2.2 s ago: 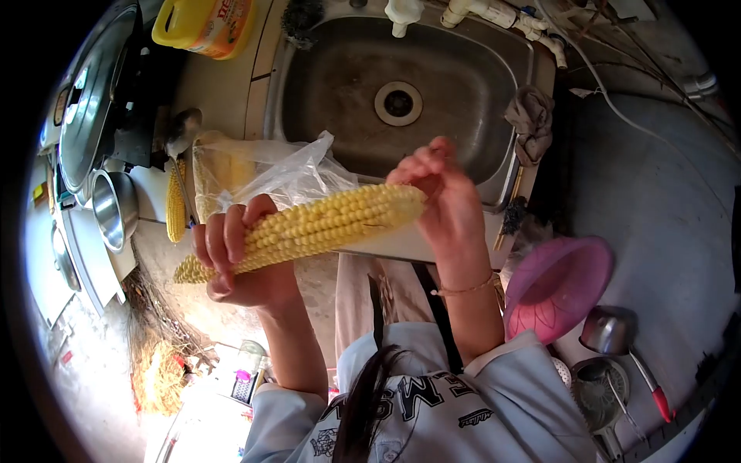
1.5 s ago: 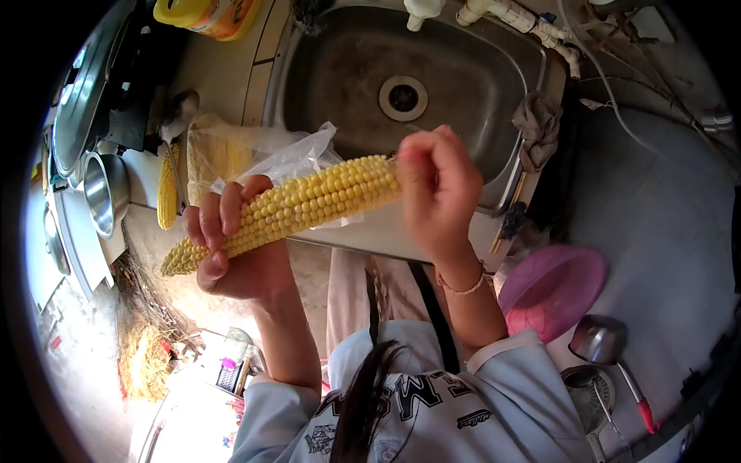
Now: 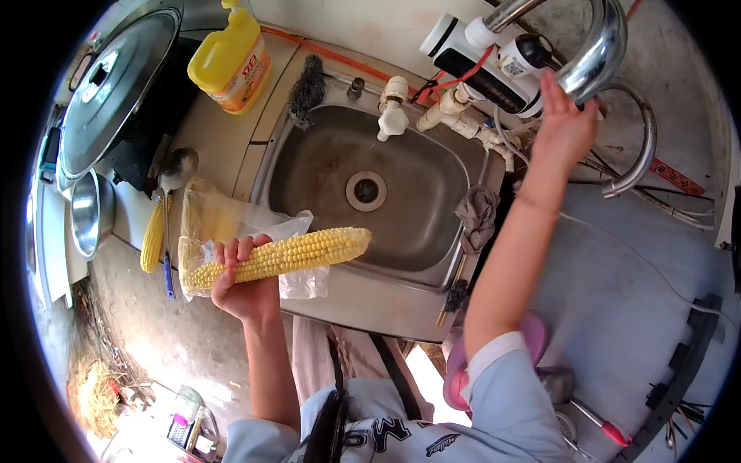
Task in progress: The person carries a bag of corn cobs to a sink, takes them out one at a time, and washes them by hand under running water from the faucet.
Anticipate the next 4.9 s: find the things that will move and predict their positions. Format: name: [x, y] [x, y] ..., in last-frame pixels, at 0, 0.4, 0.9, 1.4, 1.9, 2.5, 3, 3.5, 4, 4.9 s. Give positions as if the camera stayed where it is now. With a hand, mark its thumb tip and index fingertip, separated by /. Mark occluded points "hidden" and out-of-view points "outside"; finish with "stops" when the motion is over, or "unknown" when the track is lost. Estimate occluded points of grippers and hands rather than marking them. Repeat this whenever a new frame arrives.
husked yellow corn cob: [281, 256] [273, 274] [262, 257] [251, 232] [266, 235] [276, 235] [266, 235] [264, 237] [285, 211] [375, 186]
left hand: [231, 275]/[220, 262] [226, 295]/[216, 284] [212, 273]/[205, 262] [200, 241]/[194, 229] [215, 241]/[206, 231] [222, 246]/[213, 233] [213, 247]/[205, 236] [209, 248]/[203, 237] [226, 216]/[217, 205] [341, 150]/[361, 149]
right hand: [591, 98]/[574, 80] [467, 136]/[430, 117] [412, 138]/[393, 127] [393, 145]/[376, 147] [398, 166]/[393, 162] [410, 136]/[427, 166] [460, 97]/[454, 143] [452, 114]/[441, 141] [409, 141]/[414, 153] [458, 220]/[460, 201]

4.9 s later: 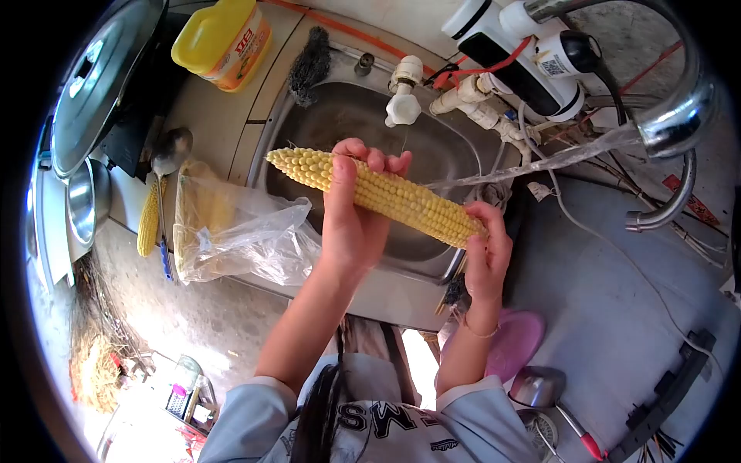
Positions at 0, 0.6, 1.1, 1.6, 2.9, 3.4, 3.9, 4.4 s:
husked yellow corn cob: [376, 194] [426, 210] [421, 186] [423, 244] [468, 236] [455, 230] [429, 213] [427, 221]
left hand: [337, 156]/[361, 152] [440, 235]/[445, 213] [449, 180]/[428, 162] [451, 124]/[438, 159] [436, 181]/[434, 177] [440, 170]/[438, 153] [467, 165]/[454, 121] [440, 115]/[446, 141]
right hand: [468, 234]/[472, 210] [436, 288]/[407, 284] [397, 243]/[411, 224] [418, 308]/[398, 300] [431, 268]/[439, 264] [419, 267]/[425, 259] [399, 265]/[404, 248] [450, 277]/[418, 276]

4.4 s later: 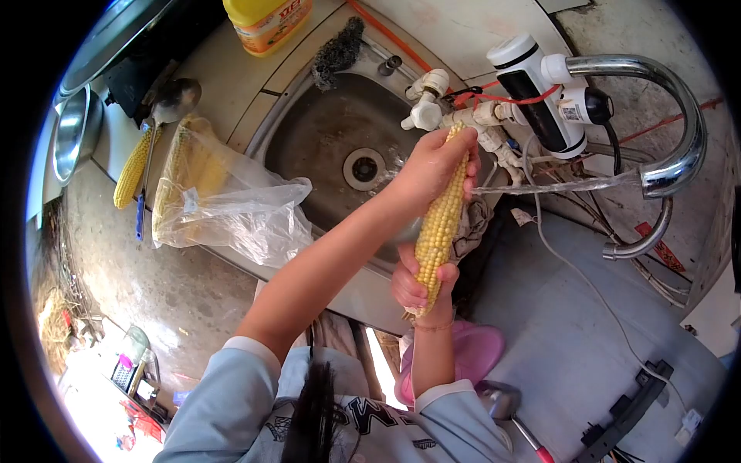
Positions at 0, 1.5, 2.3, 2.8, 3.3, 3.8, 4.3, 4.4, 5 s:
husked yellow corn cob: [441, 220] [482, 193] [466, 200] [477, 192] [525, 170] [502, 112] [470, 109] [465, 102] [404, 92]
left hand: [476, 130]/[473, 153] [529, 197]/[516, 168] [545, 156]/[532, 156] [559, 152]/[543, 157] [519, 145]/[524, 137] [525, 105]/[519, 94] [465, 51]/[490, 59] [457, 53]/[483, 57] [477, 127]/[442, 90]
right hand: [451, 275]/[419, 271] [434, 264]/[424, 234] [408, 235]/[419, 221] [419, 235]/[433, 217] [491, 249]/[472, 186] [519, 156]/[502, 135] [528, 195]/[472, 180] [533, 199]/[476, 170] [481, 155]/[462, 143]

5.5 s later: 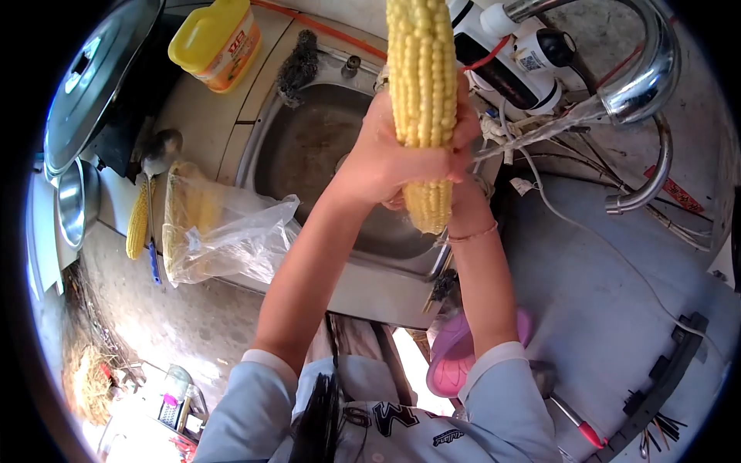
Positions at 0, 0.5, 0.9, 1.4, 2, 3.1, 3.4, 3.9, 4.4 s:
husked yellow corn cob: [424, 110] [278, 150] [273, 172] [296, 163] [301, 158] [331, 156] [372, 126] [443, 116] [472, 116]
left hand: [456, 159]/[457, 94] [275, 142]/[257, 100] [266, 164]/[251, 128] [303, 158]/[290, 123] [314, 150]/[300, 121] [360, 156]/[343, 118] [349, 116]/[383, 91] [404, 99]/[427, 68] [498, 143]/[463, 60]
right hand: [401, 117]/[408, 117] [443, 119]/[413, 133] [487, 115]/[400, 98] [444, 149]/[418, 140] [528, 113]/[431, 116] [487, 150]/[463, 124] [453, 171]/[437, 137] [509, 161]/[462, 137] [537, 148]/[477, 129]

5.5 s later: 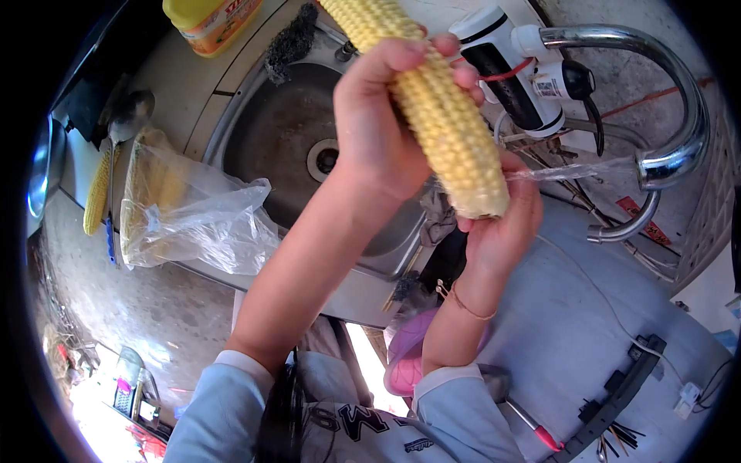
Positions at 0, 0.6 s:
left hand: [420, 55]/[437, 39] [404, 22]/[432, 29]
right hand: [534, 169]/[479, 152] [486, 184]/[509, 160]

